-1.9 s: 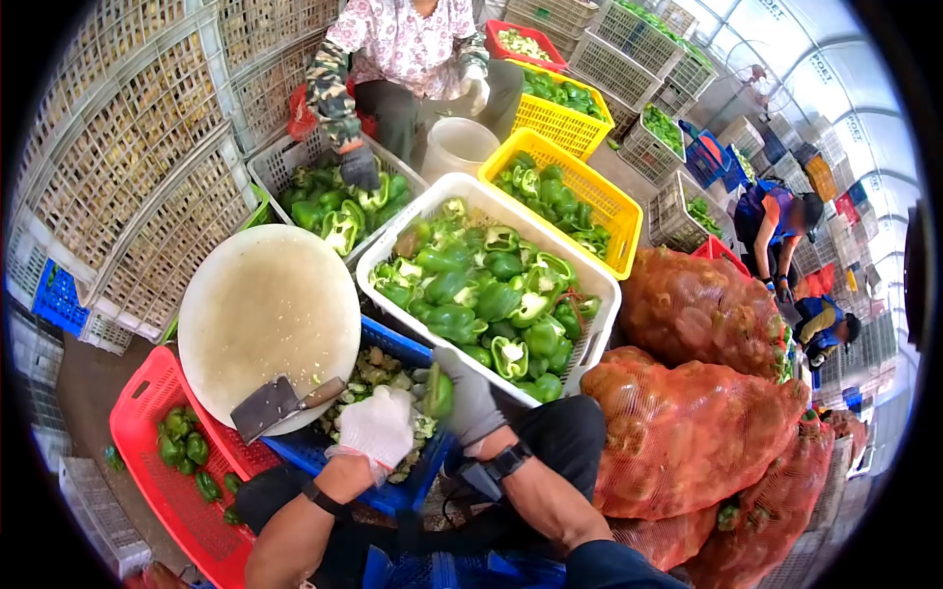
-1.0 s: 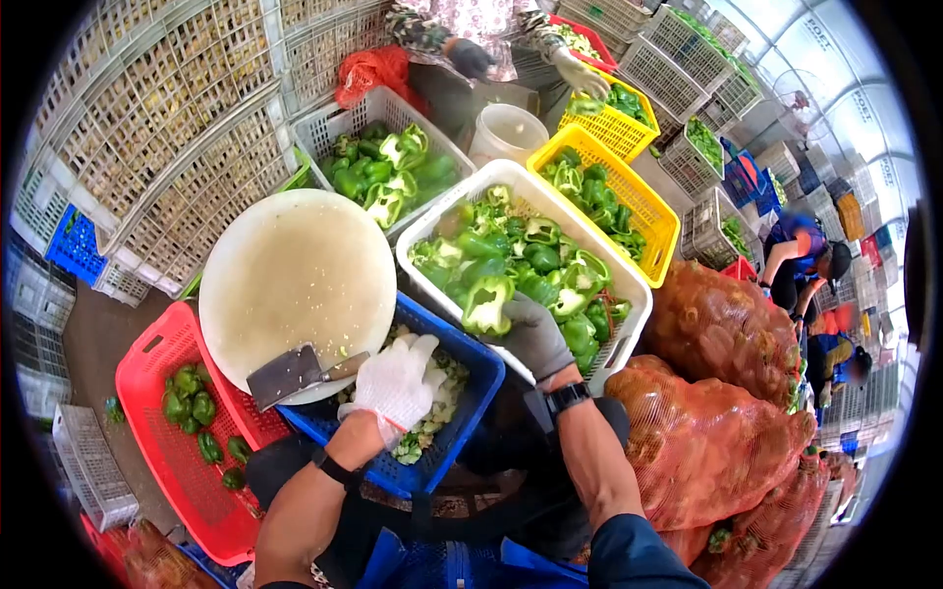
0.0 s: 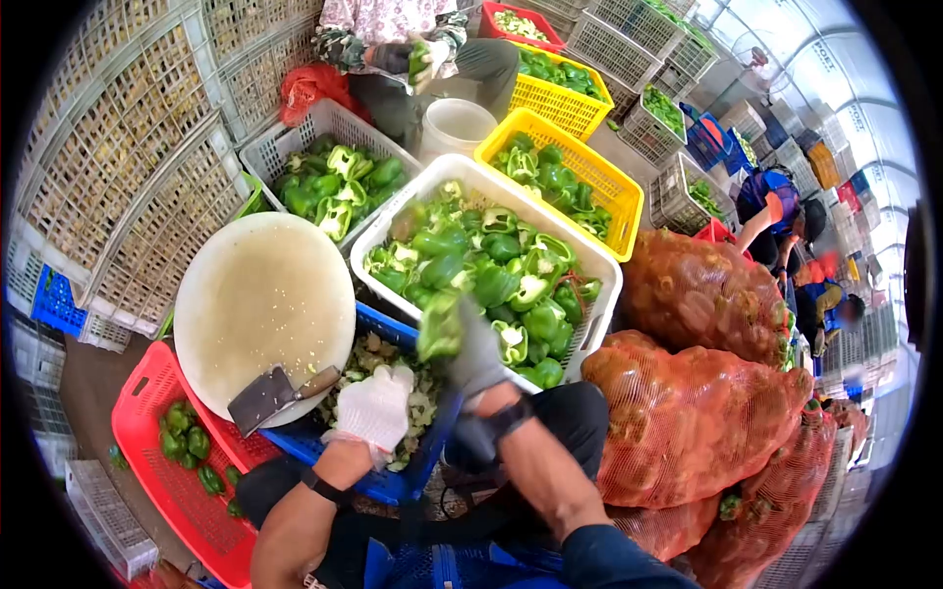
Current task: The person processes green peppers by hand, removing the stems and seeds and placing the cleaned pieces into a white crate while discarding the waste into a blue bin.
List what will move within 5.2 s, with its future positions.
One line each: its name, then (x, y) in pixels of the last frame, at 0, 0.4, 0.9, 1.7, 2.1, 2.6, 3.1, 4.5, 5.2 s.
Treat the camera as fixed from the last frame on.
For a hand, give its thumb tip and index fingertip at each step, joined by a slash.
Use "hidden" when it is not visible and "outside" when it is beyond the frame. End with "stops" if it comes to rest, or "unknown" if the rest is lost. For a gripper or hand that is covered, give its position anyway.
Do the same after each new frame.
green pepper piece: hidden hidden (466, 285) (408, 401) (403, 369) (403, 371) (402, 367) (453, 379) hidden
left hand: (402, 402)/(401, 386) (405, 417)/(403, 383) (395, 395)/(389, 366) (412, 413)/(397, 398) (415, 411)/(408, 391) (412, 413)/(412, 397) (408, 411)/(403, 397) (377, 399)/(369, 383) (380, 407)/(374, 394)
right hand: (472, 295)/(447, 300) (477, 291)/(483, 255) (466, 276)/(464, 264) (391, 358)/(385, 361) (409, 351)/(400, 356) (417, 345)/(405, 352) (409, 351)/(405, 354) (465, 341)/(438, 347) (465, 314)/(465, 311)

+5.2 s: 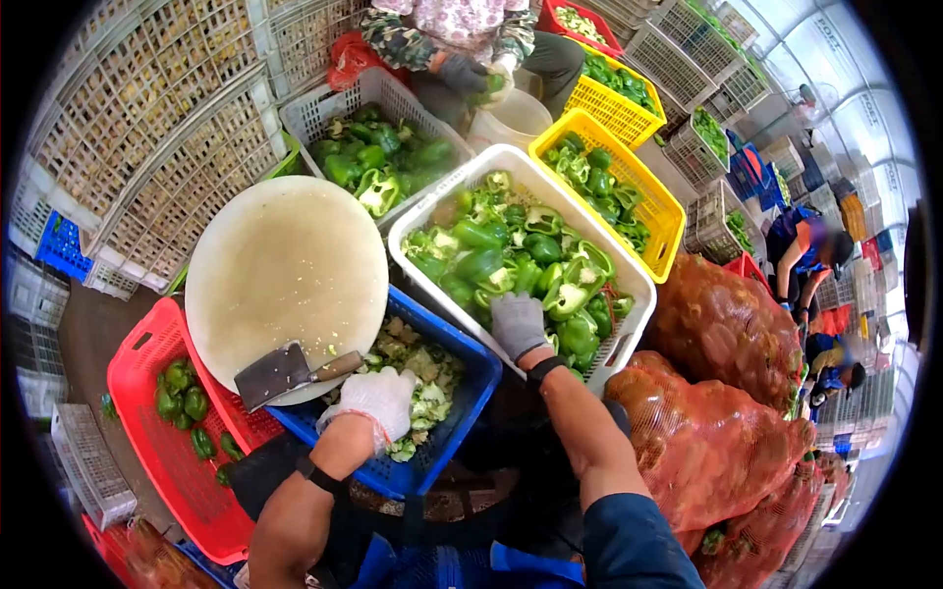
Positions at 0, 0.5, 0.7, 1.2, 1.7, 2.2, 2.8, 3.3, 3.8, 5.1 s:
green pepper piece: hidden hidden hidden hidden hidden hidden hidden (447, 392) (453, 353) (456, 411)
left hand: (404, 403)/(399, 387) (436, 406)/(443, 366) (447, 409)/(440, 374) (448, 414)/(434, 391) (436, 415)/(427, 392) (430, 417)/(423, 396) (424, 414)/(414, 394) (443, 372)/(442, 362) (424, 369)/(412, 359) (441, 438)/(438, 427)
right hand: (500, 314)/(501, 310) (466, 385)/(455, 367) (458, 358)/(467, 327) (470, 343)/(463, 340) (582, 270)/(595, 274) (543, 298)/(563, 293) (530, 308)/(548, 298) (447, 374)/(445, 335) (488, 324)/(444, 320) (460, 373)/(448, 373)

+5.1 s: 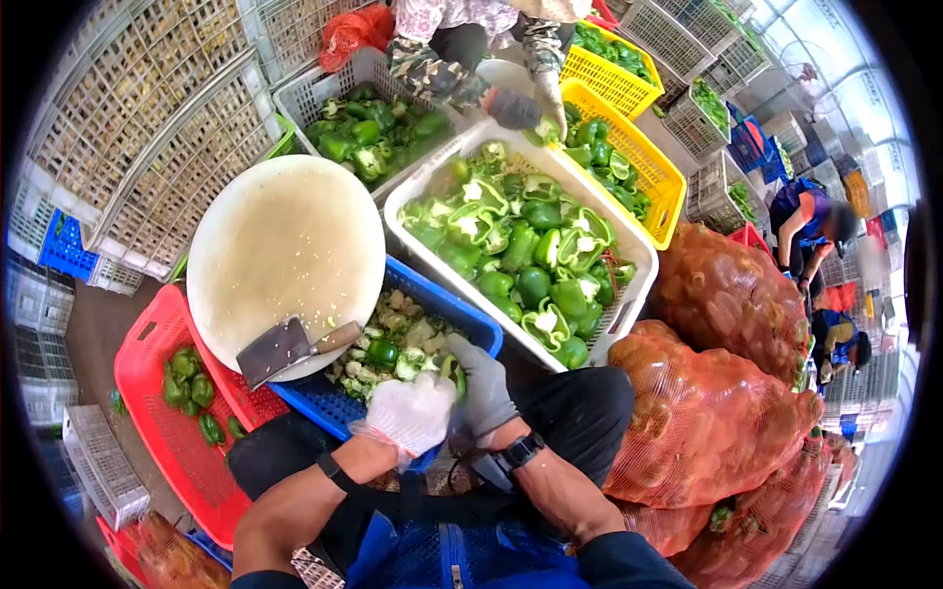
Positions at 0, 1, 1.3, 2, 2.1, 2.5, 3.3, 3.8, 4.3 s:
green pepper piece: hidden (520, 278) (425, 348) (422, 330) (416, 326) (441, 369) (465, 333) hidden hidden
left hand: (440, 405)/(436, 394) (443, 366)/(428, 336) (412, 324)/(421, 313) (443, 377)/(426, 351) (433, 373)/(419, 348) (451, 392)/(433, 375) (442, 366)/(416, 358) (429, 402)/(419, 370) (445, 368)/(430, 341)
right hand: (457, 337)/(445, 339) (520, 286)/(525, 267) (453, 350)/(433, 313) (438, 313)/(419, 301) (430, 317)/(415, 302) (431, 337)/(415, 320) (483, 286)/(476, 290) (534, 297)/(528, 285) (512, 293)/(519, 293)

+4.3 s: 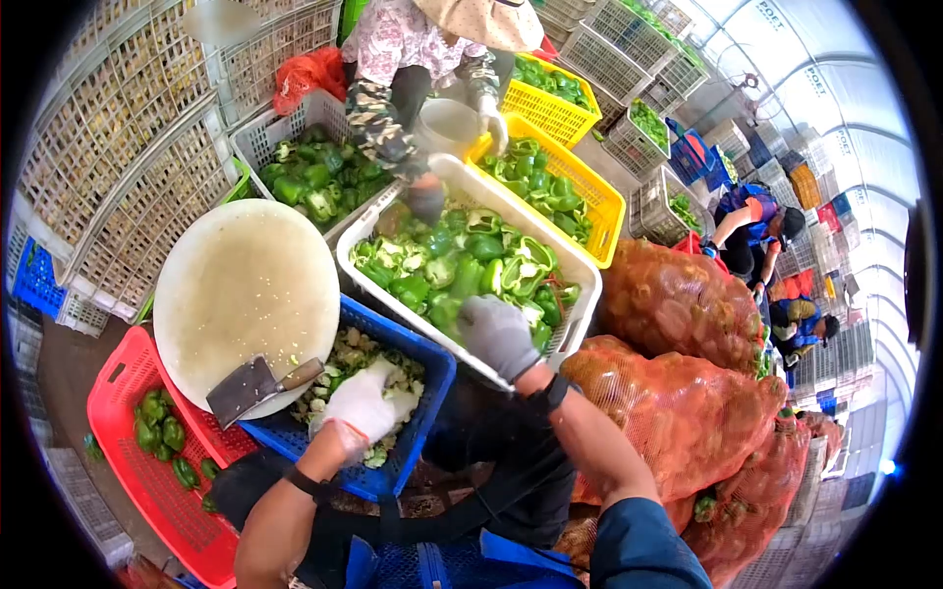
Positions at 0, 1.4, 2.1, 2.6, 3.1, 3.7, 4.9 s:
green pepper piece: (463, 318) (408, 376) hidden hidden hidden hidden hidden
green pepper piece: hidden hidden hidden (505, 309) (394, 360) (407, 386) hidden
left hand: (404, 394)/(388, 371) (417, 391)/(386, 384) (403, 412)/(385, 377) (399, 398)/(377, 377) (393, 382)/(381, 356) (414, 413)/(401, 394) (392, 378)/(383, 342)
right hand: (459, 321)/(466, 321) (414, 344)/(412, 344) (540, 255)/(541, 255) (504, 320)/(511, 319) (406, 354)/(397, 343) (401, 347)/(386, 344) (499, 291)/(500, 275)

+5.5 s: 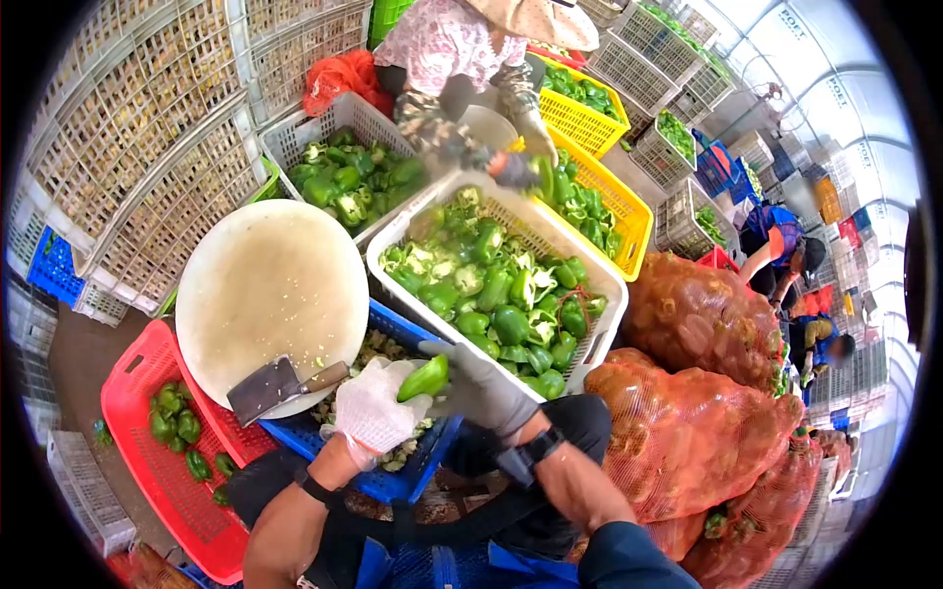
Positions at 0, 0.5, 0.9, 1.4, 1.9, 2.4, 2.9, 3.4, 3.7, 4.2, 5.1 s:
green pepper piece: (424, 378) (439, 402) (572, 232) hidden hidden hidden hidden hidden hidden hidden hidden
green pepper piece: hidden hidden hidden (530, 275) (408, 339) (425, 392) (427, 394) hidden hidden hidden hidden
green pepper piece: hidden hidden hidden hidden hidden hidden hidden hidden (501, 318) (449, 354) (548, 267)
left hand: (430, 403)/(419, 381) (453, 432)/(434, 423) (413, 415)/(402, 385) (413, 410)/(401, 386) (412, 361)/(402, 341) (423, 414)/(415, 384) (426, 412)/(416, 397) (415, 420)/(412, 392) (410, 420)/(406, 395) (435, 396)/(430, 353) (412, 422)/(404, 394)
right hand: (447, 352)/(421, 348) (428, 371)/(415, 362) (591, 239)/(569, 241) (508, 278)/(520, 281) (426, 344)/(417, 341) (425, 350)/(401, 358) (423, 356)/(405, 355) (535, 275)/(544, 265) (496, 327)/(518, 308) (471, 339)/(431, 319) (582, 245)/(544, 242)

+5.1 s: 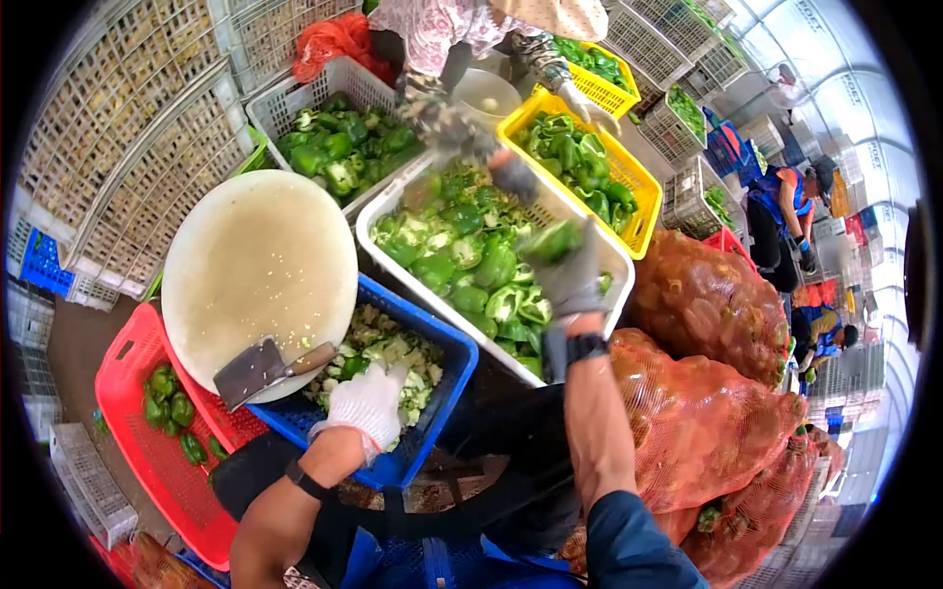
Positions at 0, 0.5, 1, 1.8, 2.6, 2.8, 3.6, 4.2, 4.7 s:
green pepper piece: hidden (495, 244) (463, 291) (418, 418) (472, 371) (560, 191) hidden hidden hidden
green pepper piece: hidden hidden hidden (510, 301) (510, 301) (510, 301) (476, 294) (397, 371) (423, 397)
left hand: (401, 409)/(393, 380) (402, 407)/(394, 376) (395, 363)/(380, 328) (393, 408)/(383, 387) (390, 365)/(395, 372) (404, 401)/(386, 383) (420, 367)/(399, 333) (386, 377)/(377, 347) (390, 371)/(401, 352)
right hand: (591, 220)/(548, 215) (479, 254)/(510, 246) (482, 262)/(448, 253) (389, 370)/(370, 385) (477, 354)/(470, 347) (561, 233)/(556, 226) (476, 304)/(494, 307) (402, 380)/(403, 379) (415, 380)/(400, 379)

